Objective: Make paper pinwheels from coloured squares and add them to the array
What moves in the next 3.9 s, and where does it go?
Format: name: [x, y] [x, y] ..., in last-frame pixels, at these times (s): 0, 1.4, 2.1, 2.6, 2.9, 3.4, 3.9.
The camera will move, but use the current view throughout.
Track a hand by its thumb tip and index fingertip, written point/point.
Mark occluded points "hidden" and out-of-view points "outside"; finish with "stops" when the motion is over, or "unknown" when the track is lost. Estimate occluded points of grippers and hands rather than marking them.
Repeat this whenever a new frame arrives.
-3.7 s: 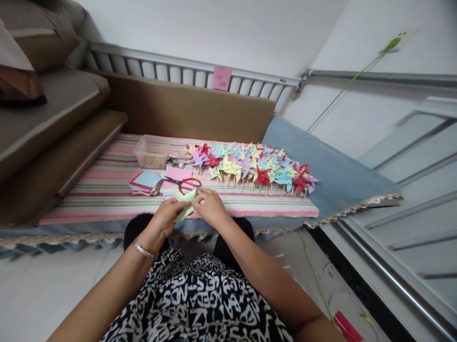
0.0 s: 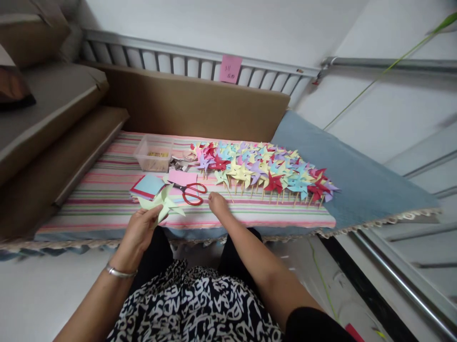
light green paper pinwheel: [162, 203] [202, 216] [200, 225] [198, 227] [201, 231] [201, 241] [197, 239]
left hand: [164, 205]/[163, 205] [210, 219]/[207, 211] [207, 229]/[205, 219] [206, 229]/[202, 219] [208, 232]/[205, 220] [210, 242]/[207, 232] [210, 242]/[208, 230]
right hand: [206, 199]/[209, 196] [211, 220]/[210, 221] [208, 229]/[208, 229] [207, 229]/[209, 230] [210, 233]/[213, 234] [210, 239]/[215, 241] [207, 237]/[211, 235]

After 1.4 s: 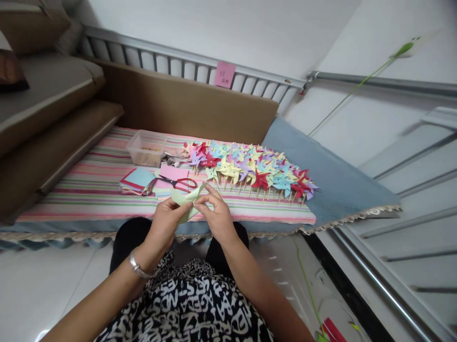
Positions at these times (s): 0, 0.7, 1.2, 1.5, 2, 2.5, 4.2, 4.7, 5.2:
light green paper pinwheel: [188, 200] [185, 206] [183, 208] [185, 210] [183, 216] [181, 215] hidden hidden [109, 207]
left hand: [195, 202]/[193, 196] [191, 209]/[190, 202] [190, 209]/[187, 202] [191, 211]/[190, 203] [192, 217]/[190, 211] [191, 217]/[192, 209] unknown
right hand: [196, 204]/[195, 205] [192, 210]/[193, 211] [191, 209]/[193, 211] [193, 211]/[196, 212] [192, 214]/[196, 216] [189, 214]/[194, 213] unknown

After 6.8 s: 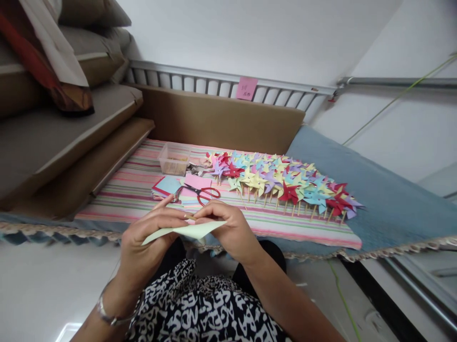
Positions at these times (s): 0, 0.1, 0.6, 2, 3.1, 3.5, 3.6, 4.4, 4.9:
light green paper pinwheel: [187, 231] [189, 231] [195, 230] [198, 228] [198, 235] [198, 235] [198, 235] [197, 229] [197, 222]
thin wooden stick: [193, 218] [195, 217] [199, 218] [198, 220] [200, 221] [200, 221] [200, 221] [199, 219] [213, 229]
left hand: [182, 227]/[188, 227] [184, 226]/[190, 227] [188, 225]/[195, 226] [189, 229]/[196, 227] [190, 227]/[195, 229] [190, 227]/[195, 229] [190, 227]/[195, 229] [188, 225]/[192, 226] [190, 219]/[187, 216]
right hand: [193, 222]/[191, 222] [196, 221]/[193, 222] [200, 221]/[196, 221] [202, 219]/[199, 221] [207, 223]/[199, 220] [207, 224]/[200, 221] [207, 225]/[199, 221] [205, 223]/[199, 220] [216, 235]/[212, 232]

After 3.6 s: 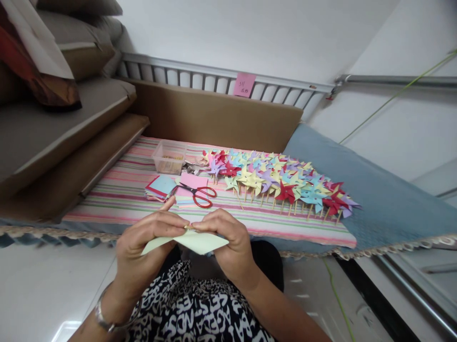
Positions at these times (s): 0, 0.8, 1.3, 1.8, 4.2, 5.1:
light green paper pinwheel: [189, 242] [189, 236] [192, 226] [201, 215] hidden [215, 173]
thin wooden stick: [191, 227] [197, 225] [212, 233] [220, 235] hidden [218, 186]
left hand: [180, 233]/[185, 236] [178, 231]/[182, 232] [181, 222]/[179, 220] [201, 214]/[195, 207] [170, 240]/[171, 236] [170, 239]/[172, 237]
right hand: [199, 230]/[190, 227] [196, 228]/[189, 226] [210, 238]/[206, 235] [215, 241]/[210, 241] unknown

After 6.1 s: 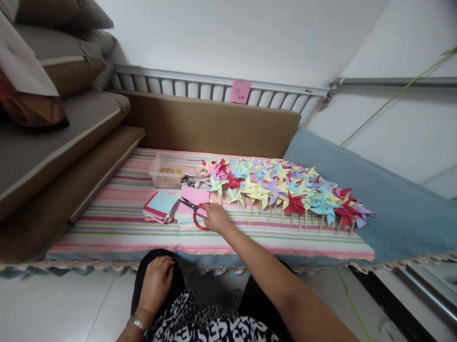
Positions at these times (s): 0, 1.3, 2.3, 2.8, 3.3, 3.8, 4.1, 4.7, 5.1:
red-handled scissors: [196, 208] [194, 209] [225, 223] [257, 233] [252, 272] [243, 305] [242, 305] [245, 302] [245, 299]
light blue paper square: [163, 201] hidden [185, 216] [230, 244] [198, 234] [199, 235] [201, 238] [208, 239] [210, 242]
right hand: [208, 217]/[202, 205] [202, 221]/[199, 210] [217, 237]/[215, 218] [244, 246]/[244, 225] [246, 301]/[236, 262] [236, 341]/[228, 315] [236, 339]/[229, 316] [239, 337]/[232, 311] [237, 332]/[231, 305]

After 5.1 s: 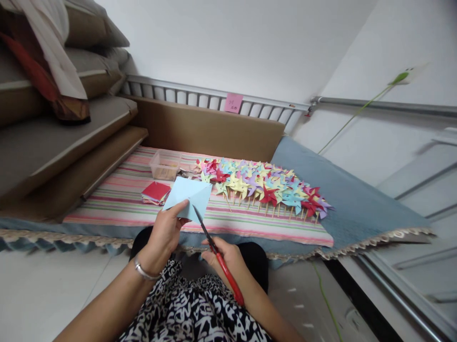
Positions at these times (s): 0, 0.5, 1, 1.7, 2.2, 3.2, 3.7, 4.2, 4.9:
red-handled scissors: [214, 247] [213, 246] [213, 246] [238, 211] [233, 209] [212, 255] stops
light blue paper square: [189, 199] [190, 198] [190, 199] [200, 213] [204, 218] [179, 206] stops
left hand: [191, 201]/[187, 198] [191, 201]/[188, 197] [191, 202]/[189, 199] [200, 215]/[198, 209] [201, 212]/[202, 211] [181, 207]/[179, 203] stops
right hand: [202, 253]/[202, 245] [201, 254]/[202, 246] [202, 253]/[203, 247] [228, 215]/[227, 204] [219, 214]/[225, 201] [202, 264]/[200, 256] [203, 264]/[201, 258] [203, 266]/[202, 258] [206, 266]/[203, 262]

